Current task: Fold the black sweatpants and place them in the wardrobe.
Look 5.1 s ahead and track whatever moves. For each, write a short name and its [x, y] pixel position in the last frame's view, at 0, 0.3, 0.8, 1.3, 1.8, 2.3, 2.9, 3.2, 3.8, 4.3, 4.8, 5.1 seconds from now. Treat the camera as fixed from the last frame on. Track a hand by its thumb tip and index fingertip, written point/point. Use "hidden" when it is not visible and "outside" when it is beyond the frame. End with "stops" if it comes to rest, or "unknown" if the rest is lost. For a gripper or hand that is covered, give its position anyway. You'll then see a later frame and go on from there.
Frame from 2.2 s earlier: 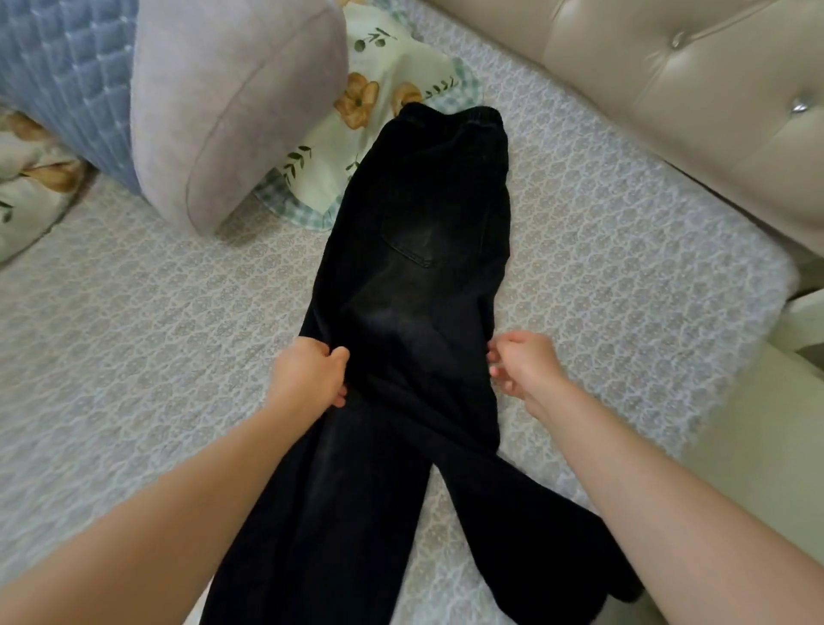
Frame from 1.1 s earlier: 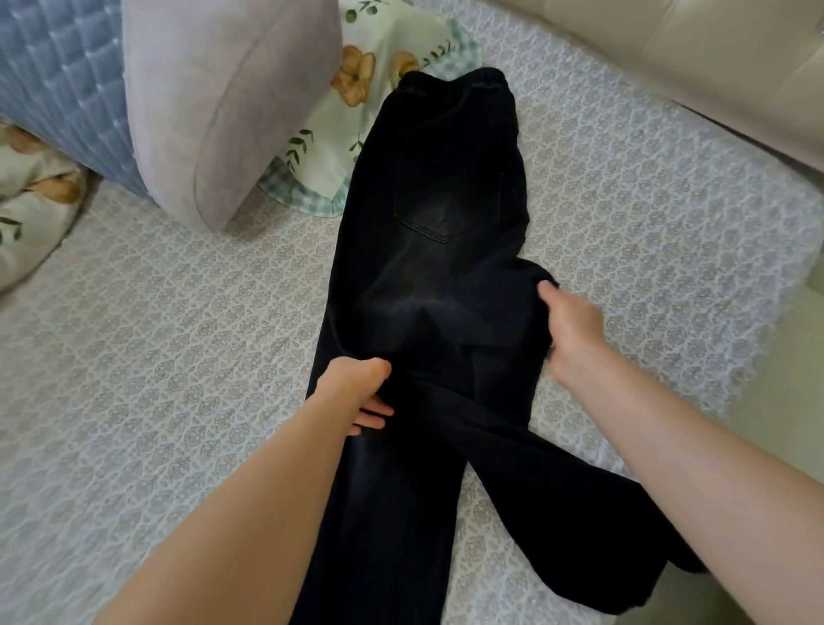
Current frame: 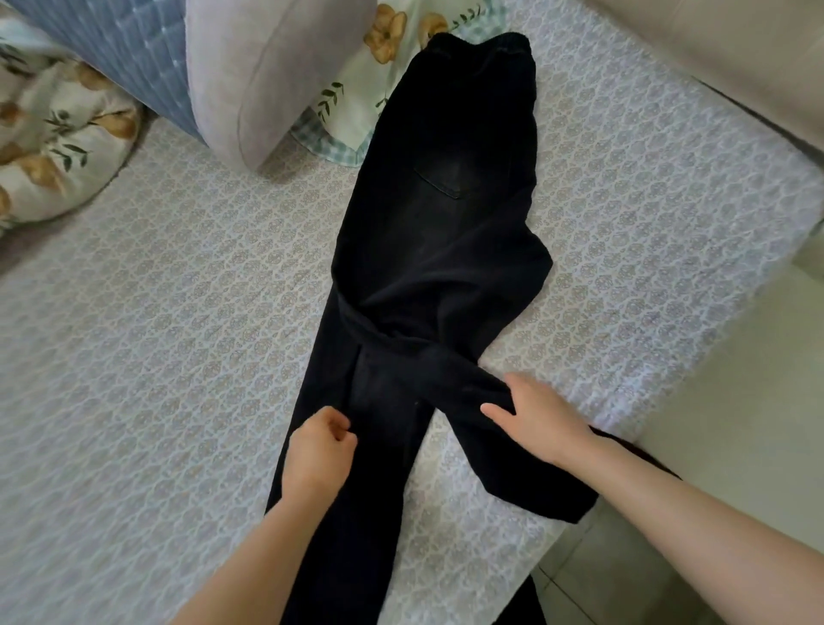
black sweatpants: [412, 329] [406, 330] [381, 355] [371, 377] [372, 377] [377, 373] [369, 342] [367, 336] [377, 272] [397, 294] [394, 304] [421, 273]
left hand: [346, 434]/[348, 424] [300, 468]/[279, 452] [251, 493]/[249, 527] [274, 530]/[276, 517] [233, 595]/[250, 578] outside [271, 436]/[266, 403] [308, 352]/[299, 333] [298, 270]/[307, 281] [345, 213]/[337, 197] [337, 193]/[327, 205] [370, 144]/[361, 176]
right hand: [482, 403]/[499, 388] [474, 450]/[463, 404] [359, 520]/[371, 543] [353, 604]/outside outside outside [366, 389]/[380, 364] [367, 323]/[377, 302] [378, 271]/[399, 283] [346, 226]/[377, 216] [349, 232]/[366, 260] [339, 249]/[344, 245]

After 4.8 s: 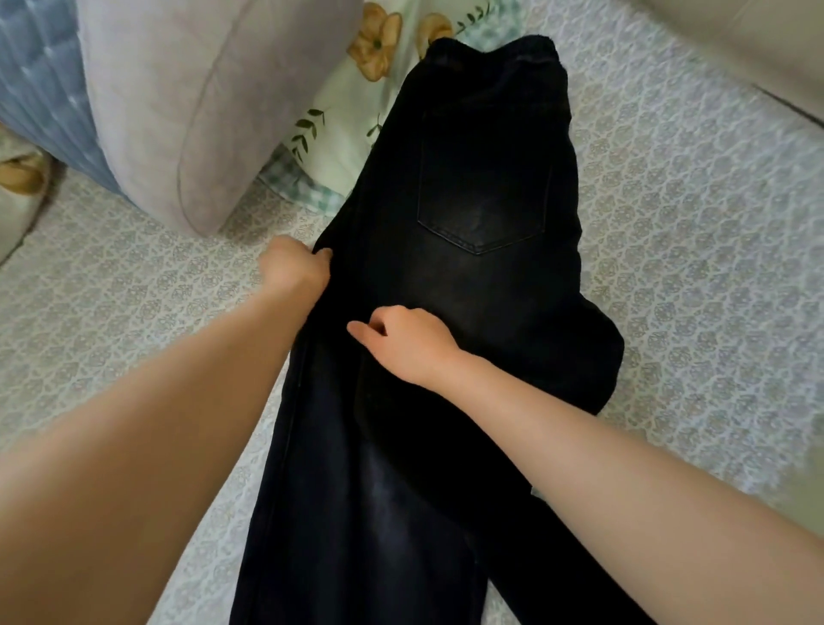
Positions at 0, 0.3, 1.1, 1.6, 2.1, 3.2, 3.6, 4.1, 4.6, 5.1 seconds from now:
black sweatpants: [412, 399] [447, 363] [387, 396] [418, 405] [416, 406] [402, 548] [389, 565] outside outside [364, 587]
left hand: [324, 253]/[312, 268] [366, 193]/[356, 232] [326, 289]/[314, 282] [327, 359]/[316, 360] [319, 400]/[314, 393] [391, 611]/outside outside outside outside outside
right hand: [347, 317]/[372, 348] [336, 348]/[342, 335] [409, 369]/[392, 362] [577, 306]/[552, 325] [571, 315]/[565, 310] outside outside outside outside outside

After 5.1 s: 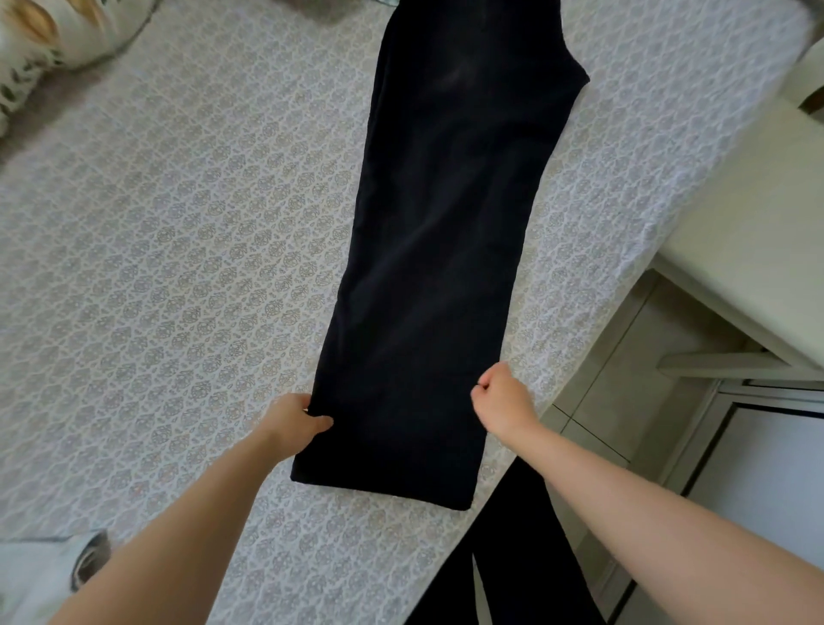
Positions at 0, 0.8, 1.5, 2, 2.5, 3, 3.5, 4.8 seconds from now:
black sweatpants: [444, 200] [446, 200] [449, 202] [453, 195] [465, 159] [462, 153] [477, 181] [482, 111]
left hand: [326, 419]/[331, 411] [306, 428]/[309, 438] [344, 448]/[339, 452] [313, 457]/[303, 457] [344, 286]/[354, 295] [345, 341]/[340, 340] [380, 396]/[377, 406] [403, 205]/[388, 210]
right hand: [481, 386]/[483, 386] [476, 457]/[481, 468] [500, 453]/[491, 459] [461, 460]/[468, 451] [508, 328]/[503, 333] [493, 355]/[492, 359] [535, 394]/[528, 399] [544, 182]/[526, 219]

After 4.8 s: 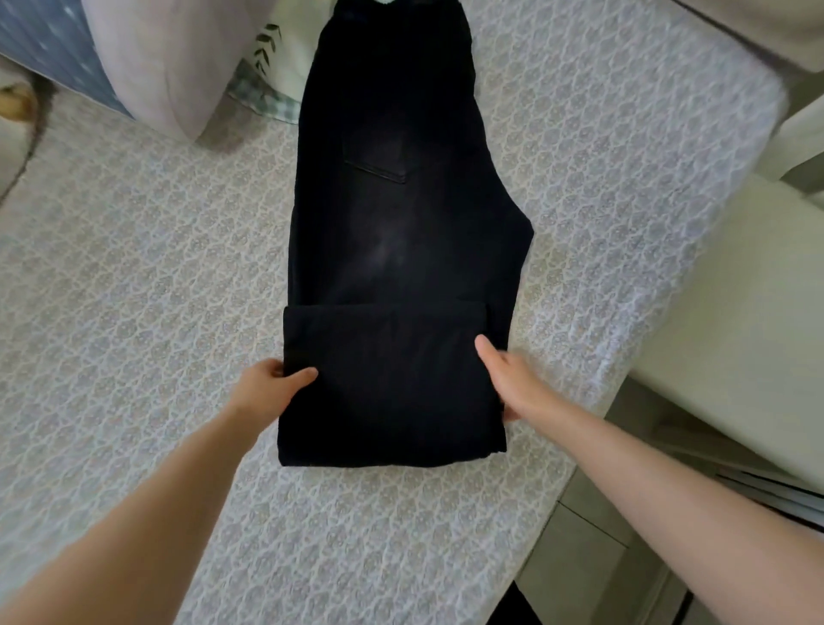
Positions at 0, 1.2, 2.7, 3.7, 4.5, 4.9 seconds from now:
black sweatpants: [399, 251] [396, 234] [394, 231] [388, 253] [400, 311] [397, 237]
left hand: [314, 370]/[301, 369] [471, 279]/[475, 232] [413, 327]/[413, 293] [304, 368]/[350, 315] [340, 427]/[377, 396] [329, 306]/[336, 314]
right hand: [473, 335]/[464, 363] [497, 204]/[494, 220] [508, 280]/[448, 237] [478, 355]/[444, 297] [515, 383]/[468, 352] [496, 267]/[505, 317]

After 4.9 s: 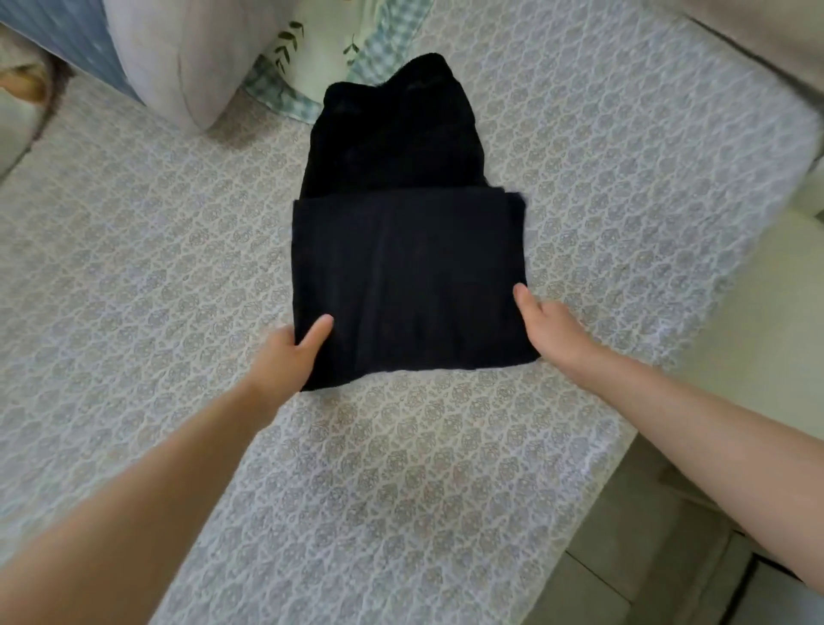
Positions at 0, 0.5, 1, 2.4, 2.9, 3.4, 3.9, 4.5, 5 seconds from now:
black sweatpants: [407, 245] [400, 268] [404, 289] [406, 282] [406, 280] [391, 194] [392, 160] [392, 184] [396, 192]
left hand: [328, 312]/[335, 323] [320, 358]/[332, 353] [288, 355]/[288, 302] [314, 352]/[369, 309] [317, 340]/[362, 301] [312, 244]/[321, 251] [301, 174]/[300, 162] [347, 192]/[318, 136] [335, 179]/[302, 149]
right hand: [511, 284]/[518, 339] [519, 317]/[529, 359] [516, 308]/[530, 279] [512, 335]/[447, 314] [509, 321]/[454, 305] [492, 180]/[474, 208] [493, 139]/[489, 142] [454, 175]/[471, 124] [452, 165]/[481, 129]

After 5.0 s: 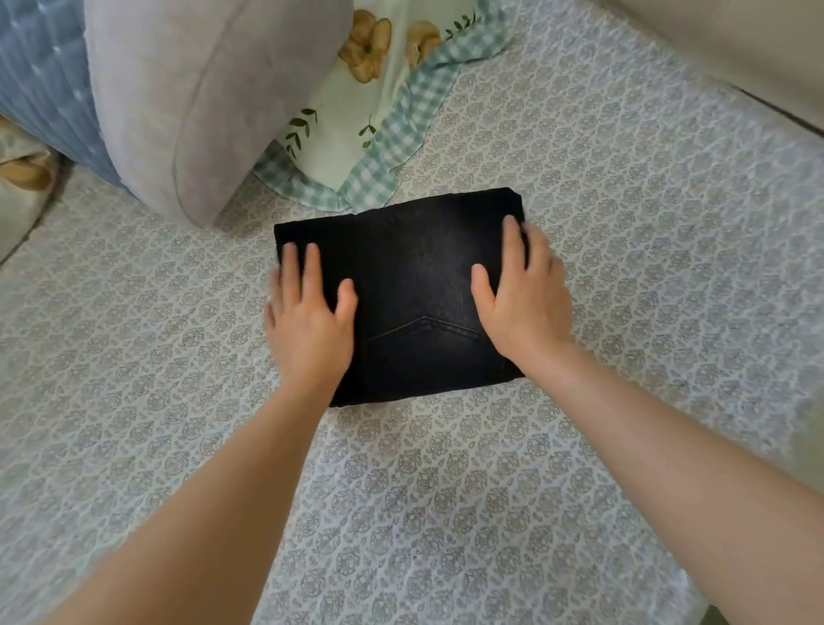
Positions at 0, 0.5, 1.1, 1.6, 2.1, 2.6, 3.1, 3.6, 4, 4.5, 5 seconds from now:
black sweatpants: [412, 294] [415, 307] [463, 571] hidden hidden hidden hidden hidden hidden hidden hidden
left hand: [344, 281]/[309, 246] [325, 307]/[310, 315] [343, 556]/[282, 493] unknown
right hand: [477, 267]/[510, 224] [494, 287]/[539, 247] [587, 516]/[618, 449] unknown

